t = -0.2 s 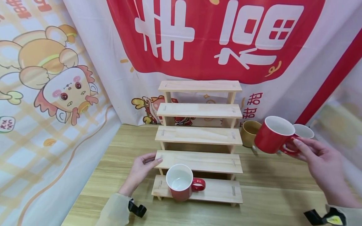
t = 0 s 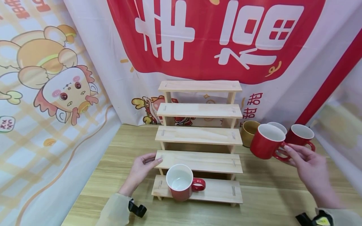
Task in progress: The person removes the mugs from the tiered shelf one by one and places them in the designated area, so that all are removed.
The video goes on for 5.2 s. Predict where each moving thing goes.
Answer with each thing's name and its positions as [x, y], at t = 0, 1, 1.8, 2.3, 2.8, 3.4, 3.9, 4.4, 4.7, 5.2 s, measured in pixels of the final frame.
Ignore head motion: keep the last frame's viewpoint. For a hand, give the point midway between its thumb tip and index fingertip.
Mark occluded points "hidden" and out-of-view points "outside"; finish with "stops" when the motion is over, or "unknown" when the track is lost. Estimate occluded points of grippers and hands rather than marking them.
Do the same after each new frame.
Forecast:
red mug with white interior: [268, 141] [254, 155] [252, 159] stops
right hand: [281, 146] [263, 159] [256, 167] [268, 154] [244, 151] [212, 166] [196, 182] [192, 182] stops

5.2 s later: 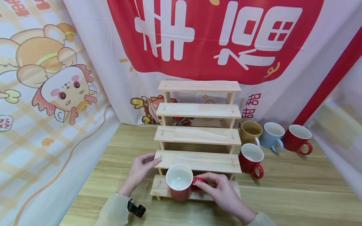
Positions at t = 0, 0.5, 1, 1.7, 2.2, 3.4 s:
red mug with white interior: [180, 182] [181, 182] [187, 180] [225, 170] [264, 151] [282, 155]
right hand: [192, 181] [192, 181] [200, 180] [242, 173] [283, 158] [290, 160]

